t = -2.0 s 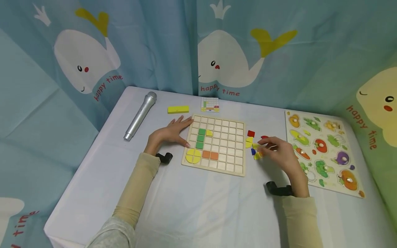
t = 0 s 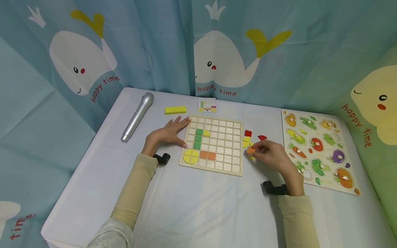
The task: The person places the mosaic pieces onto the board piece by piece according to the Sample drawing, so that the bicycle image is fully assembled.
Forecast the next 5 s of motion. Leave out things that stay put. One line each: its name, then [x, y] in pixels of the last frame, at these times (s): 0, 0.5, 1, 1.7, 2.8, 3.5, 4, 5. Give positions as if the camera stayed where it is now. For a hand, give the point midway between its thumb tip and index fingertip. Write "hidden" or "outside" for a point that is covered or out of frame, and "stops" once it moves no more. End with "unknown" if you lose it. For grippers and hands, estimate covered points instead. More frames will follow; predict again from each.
orange square tile: [251, 150] [238, 152] [226, 152] [219, 157] stops
red quarter-circle tile: [262, 138] [262, 138] [262, 138] [262, 138] [262, 138] [262, 138] [262, 137] [250, 140]
right hand: [259, 152] [246, 153] [234, 155] [226, 157] [245, 148] [265, 138] [270, 138] [261, 139]

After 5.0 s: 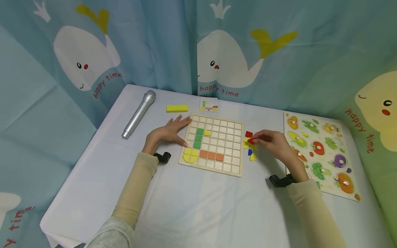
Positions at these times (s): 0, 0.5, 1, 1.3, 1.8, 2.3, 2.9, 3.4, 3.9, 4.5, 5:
red quarter-circle tile: [251, 141] [239, 145] [230, 151] stops
red square tile: [249, 134] [249, 134] [249, 134] [249, 134] [249, 134] [249, 134] [248, 134] [249, 135] [248, 135] [242, 147] [238, 153]
right hand: [262, 140] [250, 144] [240, 150] [239, 151] [238, 151] [244, 146] [259, 138] [260, 136] [261, 135] [254, 146] [249, 152]

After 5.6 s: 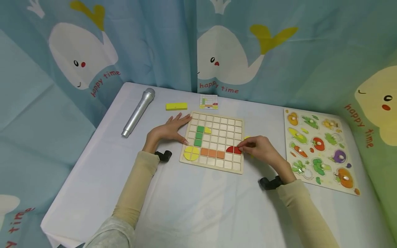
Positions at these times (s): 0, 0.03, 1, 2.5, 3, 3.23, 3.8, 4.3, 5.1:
yellow quarter-circle tile: [247, 137] [247, 137] [248, 138] [243, 143] [234, 152] [231, 157] stops
right hand: [247, 149] [247, 149] [257, 139] [253, 141] [245, 151] [241, 155] [238, 156] [243, 153] [263, 154]

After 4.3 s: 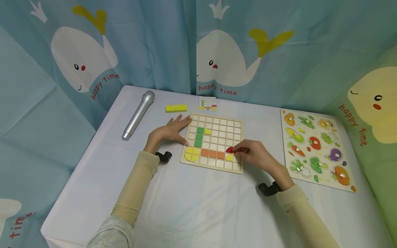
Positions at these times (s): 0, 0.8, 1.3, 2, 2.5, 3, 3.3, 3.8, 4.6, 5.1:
yellow quarter-circle tile: hidden [253, 154] [253, 154] [248, 157] [249, 154] [241, 156] [238, 158] stops
right hand: [243, 153] [262, 154] [263, 154] [258, 157] [254, 156] [250, 156] [246, 157] [244, 157] [253, 150] [257, 145]

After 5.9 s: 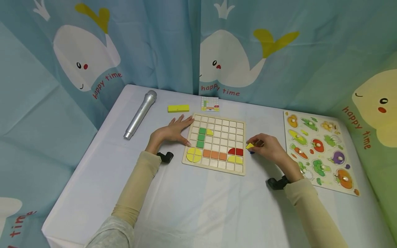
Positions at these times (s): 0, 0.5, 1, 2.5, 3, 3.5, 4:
yellow quarter-circle tile: [250, 146] [250, 148] [244, 153] [229, 165] stops
right hand: [257, 146] [260, 148] [255, 153] [238, 165] [239, 166] [246, 159] [262, 149]

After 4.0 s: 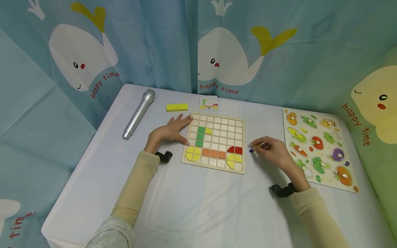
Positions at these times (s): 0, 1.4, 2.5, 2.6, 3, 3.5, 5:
yellow quarter-circle tile: hidden [259, 149] [240, 164] stops
right hand: [261, 148] [267, 150] [250, 165] [250, 166] [248, 166] [251, 161] [259, 149]

